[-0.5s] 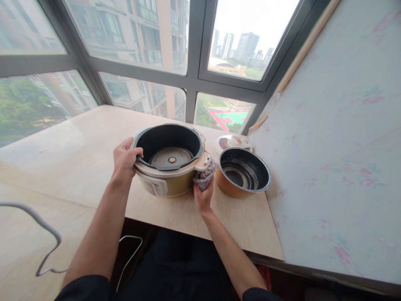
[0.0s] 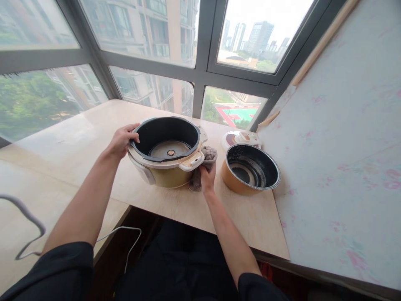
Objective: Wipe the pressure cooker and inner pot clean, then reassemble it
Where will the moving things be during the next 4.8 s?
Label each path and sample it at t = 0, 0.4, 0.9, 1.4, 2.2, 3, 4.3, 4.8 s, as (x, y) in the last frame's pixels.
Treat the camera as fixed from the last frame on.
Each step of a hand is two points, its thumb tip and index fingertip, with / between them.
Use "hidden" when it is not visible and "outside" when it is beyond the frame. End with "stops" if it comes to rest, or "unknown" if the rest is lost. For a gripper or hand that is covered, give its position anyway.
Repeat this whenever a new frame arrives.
gold and white pressure cooker base: (167, 152) (165, 152) (166, 152) (166, 152) (152, 160) (142, 162) (148, 158) (147, 159)
gray-purple cleaning cloth: (206, 163) (204, 161) (203, 163) (211, 148) (201, 160) (188, 164) (185, 161) (189, 152)
left hand: (139, 139)/(145, 129) (140, 136)/(144, 128) (126, 148)/(120, 142) (189, 165)/(186, 166) (148, 173)/(146, 176) (112, 181)/(108, 183) (93, 144)/(90, 146) (89, 148)/(86, 149)
right hand: (200, 163)/(206, 155) (198, 164)/(205, 154) (196, 166)/(205, 156) (210, 146)/(210, 145) (198, 157)/(201, 153) (181, 165)/(190, 156) (177, 165)/(187, 156) (188, 153)/(188, 149)

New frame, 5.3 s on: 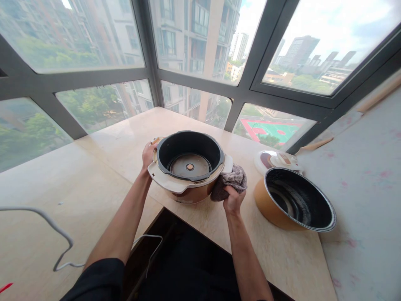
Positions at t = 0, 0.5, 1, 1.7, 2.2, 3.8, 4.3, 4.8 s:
gray-purple cleaning cloth: (230, 181) (205, 205) (222, 168) (225, 159) (222, 153) (211, 189) (176, 199) (218, 191)
right hand: (225, 185)/(232, 174) (191, 208)/(215, 199) (215, 167)/(217, 162) (226, 156)/(225, 151) (223, 135)/(216, 137) (216, 182)/(226, 179) (173, 201)/(177, 190) (220, 187)/(223, 176)

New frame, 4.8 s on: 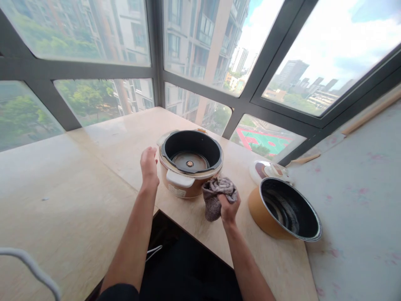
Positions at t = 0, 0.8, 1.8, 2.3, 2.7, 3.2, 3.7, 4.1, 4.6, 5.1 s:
gold and white pressure cooker base: (190, 163) (189, 161) (202, 167) (206, 167) (207, 166) stops
gray-purple cleaning cloth: (217, 196) (224, 146) (231, 171) (237, 190) (211, 195) (209, 201) (234, 188) (231, 193) (233, 189) (225, 204)
left hand: (156, 148)/(156, 147) (187, 173)/(159, 165) (176, 162)/(165, 145) (179, 145)/(183, 134) (180, 145)/(184, 137) (180, 145)/(184, 136) (180, 144)/(184, 136) (181, 141)/(184, 135) (184, 138)/(187, 134) (182, 142)/(187, 134)
right hand: (219, 192)/(223, 182) (219, 132)/(215, 135) unknown

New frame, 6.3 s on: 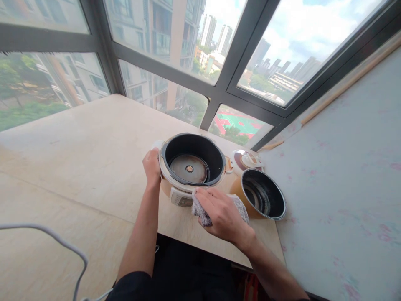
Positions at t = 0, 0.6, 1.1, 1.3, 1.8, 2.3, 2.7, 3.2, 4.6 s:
gray-purple cleaning cloth: (213, 208) (210, 227) (226, 230) (224, 234) (225, 227) (229, 229) (237, 235) (238, 235) (243, 223)
left hand: (157, 149)/(158, 157) (165, 205)/(163, 192) (231, 279)/(211, 211) (229, 265)/(211, 210) (235, 235)/(220, 206) (236, 227)/(224, 209) (240, 223)/(230, 217) (240, 222)/(229, 218) (219, 225)/(213, 236)
right hand: (203, 213)/(192, 196) (213, 224)/(214, 206) (233, 232)/(227, 210) (235, 255)/(228, 220) (261, 249)/(264, 227) (273, 244)/(274, 244) (259, 235)/(255, 236) (247, 228)/(245, 230) (252, 220)/(247, 207)

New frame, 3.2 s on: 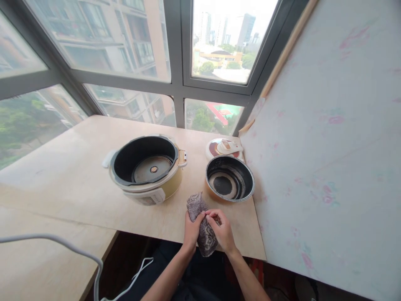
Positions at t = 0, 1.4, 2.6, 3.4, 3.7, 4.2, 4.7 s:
gold and white pressure cooker base: (147, 170) (147, 170) (160, 172) stops
gray-purple cleaning cloth: (202, 223) (191, 212) (159, 158) (157, 175) (164, 156) (159, 163) (156, 168)
left hand: (204, 211)/(198, 209) (161, 219)/(161, 229) (114, 154)/(116, 150) stops
right hand: (208, 216)/(209, 218) (194, 208)/(200, 196) (155, 153)/(157, 146) (159, 177)/(154, 184) (160, 163)/(164, 166) (160, 162)/(158, 160) (156, 161)/(158, 161)

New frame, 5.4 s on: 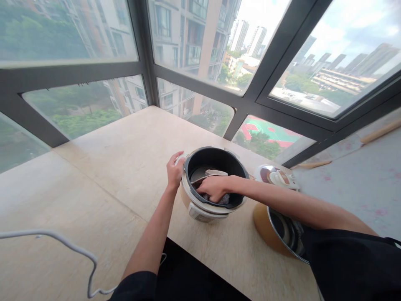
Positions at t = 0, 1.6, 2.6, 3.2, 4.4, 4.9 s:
gray-purple cleaning cloth: (216, 184) (228, 168) (224, 179) (205, 183) (311, 218) outside
left hand: (184, 157)/(184, 153) (184, 157)/(183, 152) (184, 157)/(183, 152) (184, 158)/(182, 152) (186, 157)/(183, 151) (183, 180)/(174, 175)
right hand: (208, 199)/(199, 199) (234, 158)/(229, 153) (224, 175)/(218, 168) (191, 176)/(190, 175) (331, 209)/(316, 199) outside/(342, 298)

